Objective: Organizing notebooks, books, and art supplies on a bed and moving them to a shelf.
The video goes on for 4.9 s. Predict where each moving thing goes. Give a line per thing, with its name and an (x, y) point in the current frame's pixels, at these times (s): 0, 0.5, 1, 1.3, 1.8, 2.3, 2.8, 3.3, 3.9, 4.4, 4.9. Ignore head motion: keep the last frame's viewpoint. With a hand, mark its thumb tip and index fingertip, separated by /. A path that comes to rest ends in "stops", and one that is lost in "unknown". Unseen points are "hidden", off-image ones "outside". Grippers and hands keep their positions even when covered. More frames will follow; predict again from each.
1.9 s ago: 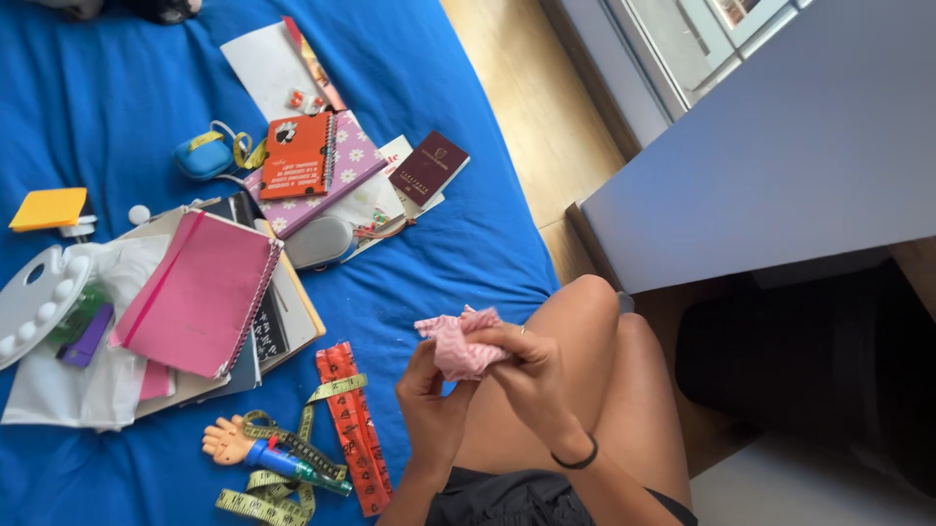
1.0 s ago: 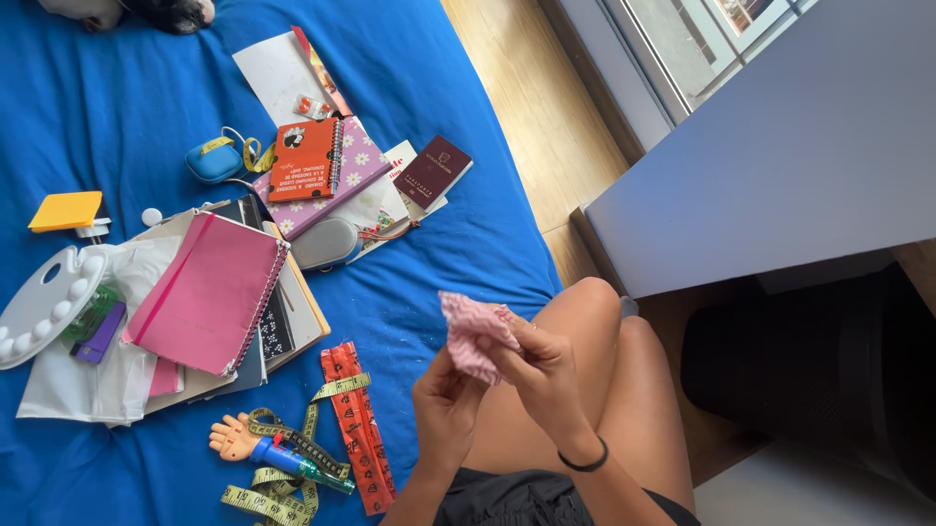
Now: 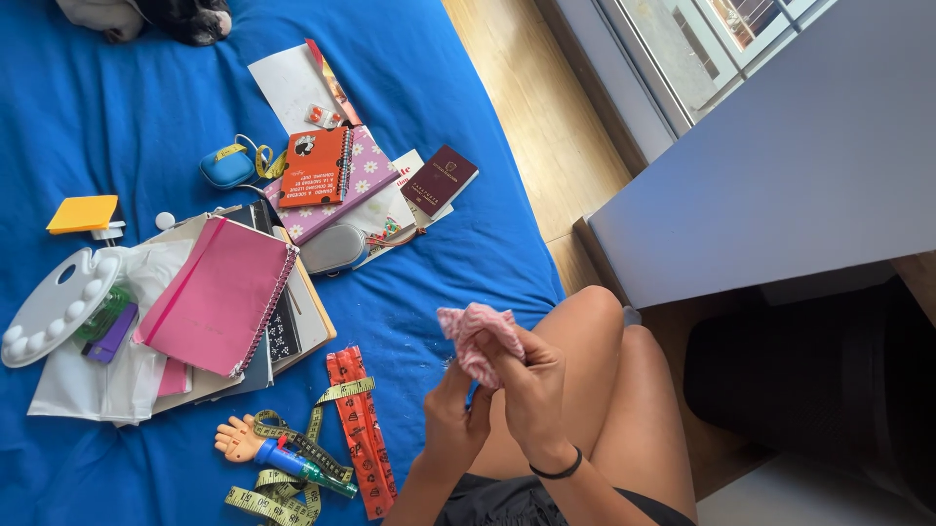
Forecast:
pink zigzag cloth: (481, 339) (504, 352) (494, 331) (529, 336) (483, 353) (480, 361) (515, 341) (493, 314) (456, 360) stops
small pink animal figurine: hidden (479, 367) (505, 387) (480, 358) (477, 361) (474, 363) (471, 366) (471, 371) (502, 402) (589, 395) (856, 412)
left hand: (491, 376)/(488, 354) (493, 379)/(489, 360) (499, 396)/(492, 386) (489, 384)/(465, 345) (475, 385)/(457, 354) (484, 378)/(457, 330) (490, 387)/(462, 340) (486, 394)/(464, 352) (510, 411)/(495, 386) (583, 414)/(584, 373) (825, 443)/(851, 381)
right hand: (490, 340)/(478, 328) (526, 349)/(505, 340) (504, 331)/(492, 327) (550, 328)/(534, 306) (505, 356)/(486, 338) (493, 379)/(486, 351) (526, 356)/(510, 346) (503, 326)/(492, 309) (519, 387)/(504, 363) (608, 395)/(582, 369) (861, 428)/(802, 392)

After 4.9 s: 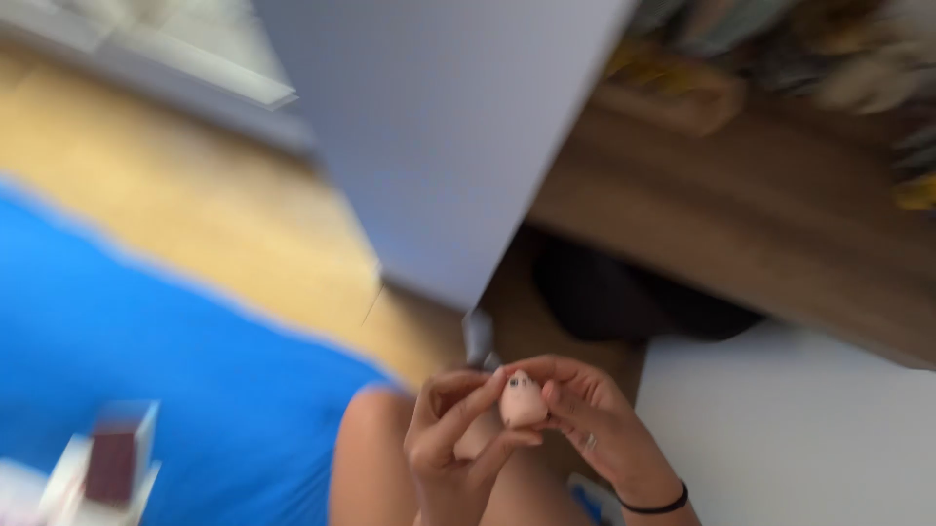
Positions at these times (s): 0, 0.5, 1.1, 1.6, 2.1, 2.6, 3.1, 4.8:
small pink animal figurine: (522, 402) (694, 159) (680, 143) (675, 150) (658, 150) hidden hidden hidden
left hand: (536, 436)/(499, 379) (673, 189)/(676, 146) (650, 172)/(653, 132) (639, 178)/(641, 137) (643, 202)/(638, 168) (447, 448)/(424, 441) outside (162, 502)/outside
right hand: (552, 387)/(514, 374) (695, 177)/(687, 151) (674, 161)/(681, 140) (677, 157)/(679, 146) (708, 138)/(706, 118) (467, 338)/(453, 337) outside unknown

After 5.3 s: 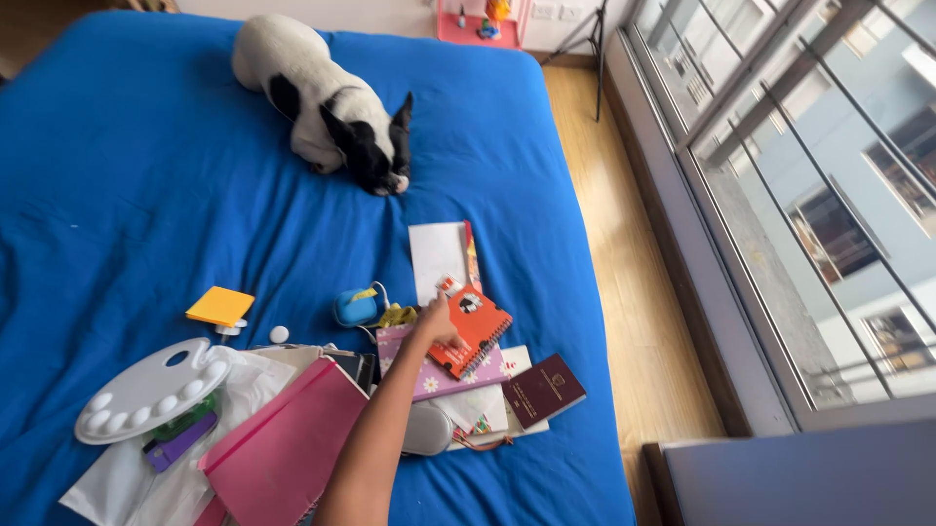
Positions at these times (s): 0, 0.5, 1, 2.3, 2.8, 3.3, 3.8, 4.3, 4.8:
pink zigzag cloth: hidden hidden (478, 508) outside (437, 492) outside outside (651, 435) (576, 438)
small orange spiral notebook: (467, 330) (480, 370) outside (355, 487) (360, 480) (384, 486) (376, 478) (386, 487) (445, 464)
left hand: (460, 346)/(435, 284) (467, 363)/(457, 342) outside/(489, 515) (320, 504)/(323, 493) (326, 499)/(329, 487) (347, 501)/(349, 479) (339, 493)/(344, 481) (346, 502)/(354, 494) (401, 469)/(407, 455)

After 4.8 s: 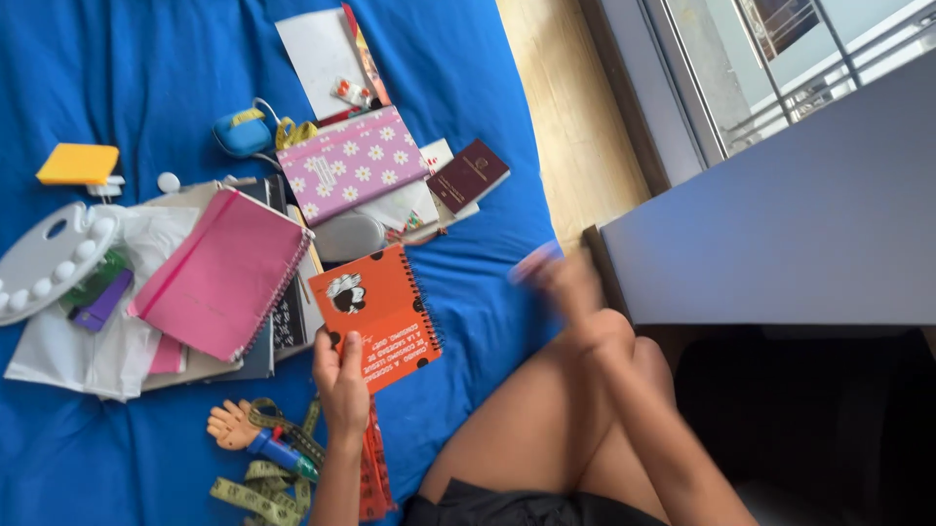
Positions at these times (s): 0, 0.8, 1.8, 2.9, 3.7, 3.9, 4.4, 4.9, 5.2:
pink zigzag cloth: (535, 264) (538, 298) (484, 393) stops
small orange spiral notebook: (376, 319) (484, 362) (500, 383) (517, 395) (520, 389) (520, 389) (526, 388) (508, 389) (509, 388)
left hand: (352, 333)/(356, 319) (451, 371)/(450, 344) (513, 445)/(542, 417) (498, 394)/(512, 372) (505, 394)/(504, 357) (500, 394)/(501, 358) (497, 382)/(487, 338) (530, 403)/(521, 384) (527, 398)/(518, 381)
right hand: (611, 241)/(606, 247) (571, 291)/(548, 265) (563, 368)/(545, 349) (573, 406)/(559, 386) (572, 407)/(564, 384) (575, 402)/(567, 381) (578, 412)/(577, 387) (535, 418)/(540, 388) (537, 418)/(538, 387)

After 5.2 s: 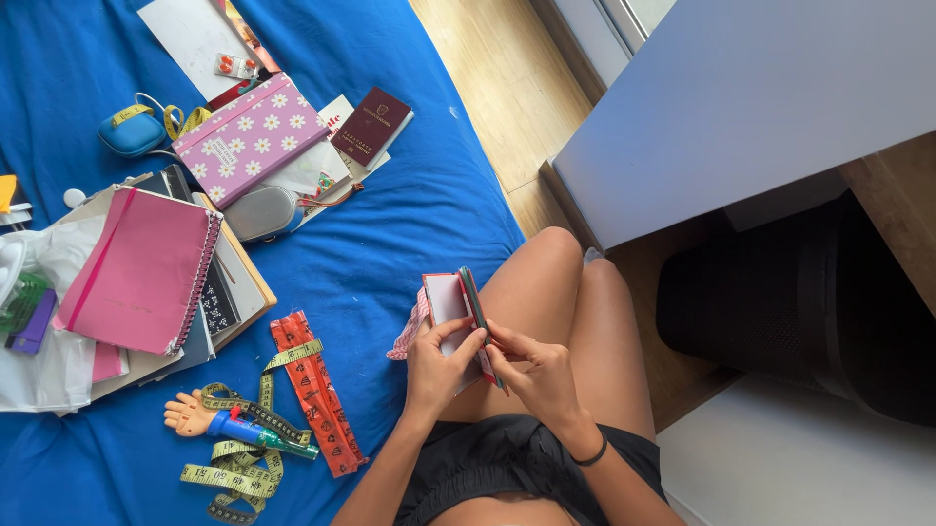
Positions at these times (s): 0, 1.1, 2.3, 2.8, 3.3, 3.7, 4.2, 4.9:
small orange spiral notebook: (461, 327) (487, 324) stops
left hand: (480, 332)/(471, 319) (452, 328)/(450, 336) (462, 327)/(459, 332) (445, 327)/(451, 333) (422, 307)/(433, 310) (421, 294)/(437, 300) (421, 290)/(440, 296) (434, 302)/(441, 305)
right hand: (493, 349)/(489, 319) (559, 328)/(554, 309) (513, 346)/(527, 315) (525, 340)/(528, 318) (536, 344)/(531, 333) (529, 349)/(525, 335) (525, 351)/(522, 339) (533, 346)/(526, 345)

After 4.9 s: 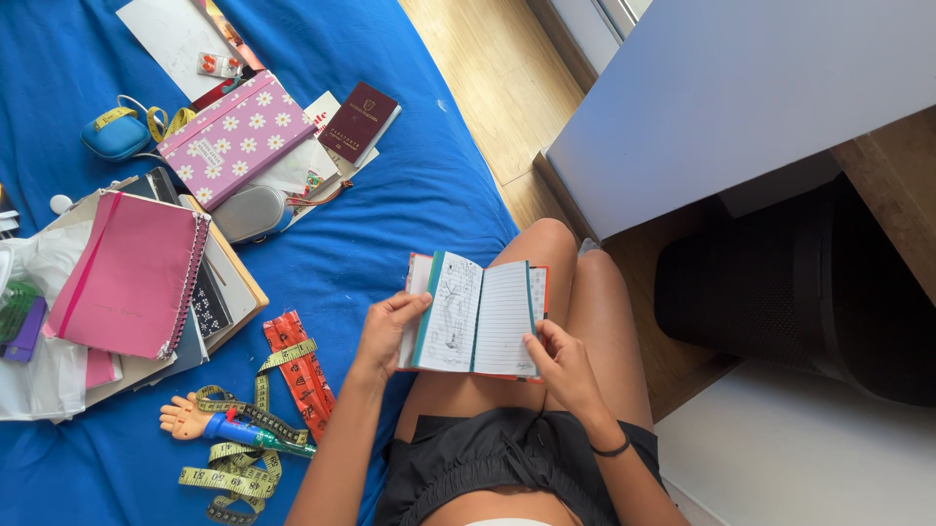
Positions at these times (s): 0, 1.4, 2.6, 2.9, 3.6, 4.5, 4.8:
left hand: (425, 297)/(433, 300) (457, 311)/(453, 310) (427, 314)/(436, 313) (434, 316)/(441, 316) (454, 310)/(454, 313) (464, 314)/(460, 312) (455, 311)/(452, 311)
right hand: (527, 337)/(520, 337) (509, 329)/(509, 323) (545, 314)/(526, 313) stops

